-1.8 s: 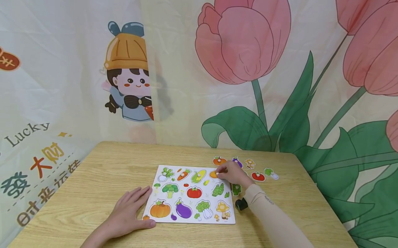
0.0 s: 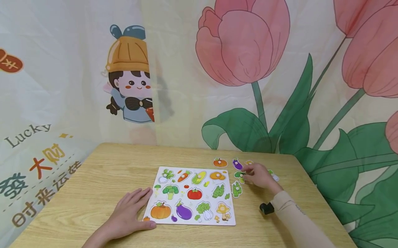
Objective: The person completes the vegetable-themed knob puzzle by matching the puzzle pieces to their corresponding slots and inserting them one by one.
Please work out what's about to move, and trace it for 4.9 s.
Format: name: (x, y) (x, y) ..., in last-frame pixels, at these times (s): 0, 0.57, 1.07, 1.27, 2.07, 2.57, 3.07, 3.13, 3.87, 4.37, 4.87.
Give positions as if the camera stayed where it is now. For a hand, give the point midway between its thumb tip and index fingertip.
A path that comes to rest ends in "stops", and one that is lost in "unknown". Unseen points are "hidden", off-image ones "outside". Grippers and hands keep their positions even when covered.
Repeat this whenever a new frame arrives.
green broccoli puzzle piece: (240, 176) (240, 177) (239, 176) (237, 174) (211, 184) (193, 189) (178, 192) (177, 192) (171, 191) stops
right hand: (231, 173) (231, 174) (230, 174) (228, 172) (203, 181) (185, 188) (172, 189) (170, 190) (164, 189) stops

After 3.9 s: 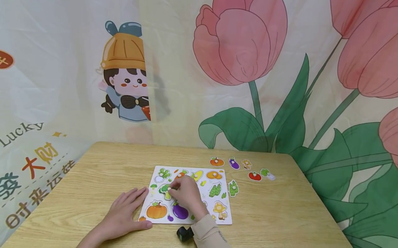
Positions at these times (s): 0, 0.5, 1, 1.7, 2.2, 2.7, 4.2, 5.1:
right hand: (160, 188) (158, 188) (157, 188) (157, 188) (158, 188) (161, 183) (240, 170) (244, 174)

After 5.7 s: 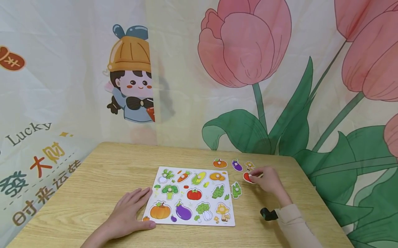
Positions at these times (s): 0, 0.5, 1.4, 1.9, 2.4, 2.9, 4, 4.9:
red tomato puzzle piece: (249, 176) (233, 183) (203, 191) (194, 195) stops
right hand: (239, 174) (222, 181) (194, 189) (185, 191) stops

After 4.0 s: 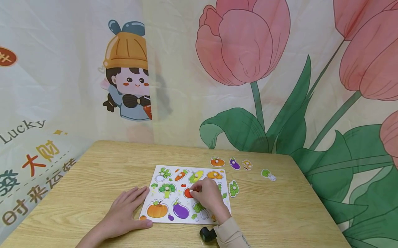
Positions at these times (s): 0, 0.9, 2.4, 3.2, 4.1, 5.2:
green pea pod puzzle piece: (234, 188) (234, 188) (234, 188) (233, 188) (233, 187) (224, 189)
right hand: (181, 190) (181, 189) (222, 183) (223, 186) (223, 185) (215, 186)

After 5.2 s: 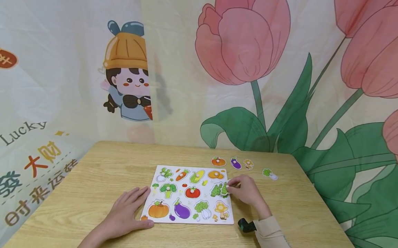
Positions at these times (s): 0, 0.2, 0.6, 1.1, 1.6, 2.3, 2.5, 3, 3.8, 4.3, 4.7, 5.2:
green pea pod puzzle piece: (225, 189) (224, 189) (221, 189) (217, 189) stops
right hand: (216, 186) (215, 186) (212, 186) (209, 186) (207, 187) (206, 188) (207, 188) (207, 188) (207, 186) (211, 168) (209, 159) (207, 160)

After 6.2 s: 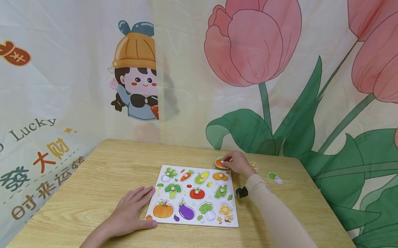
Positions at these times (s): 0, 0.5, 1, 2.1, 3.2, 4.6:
orange pumpkin puzzle piece: (221, 163) (213, 175) (200, 191) (170, 209) (162, 210) (161, 210)
right hand: (211, 162) (203, 173) (191, 188) (162, 206) (153, 207) (156, 205)

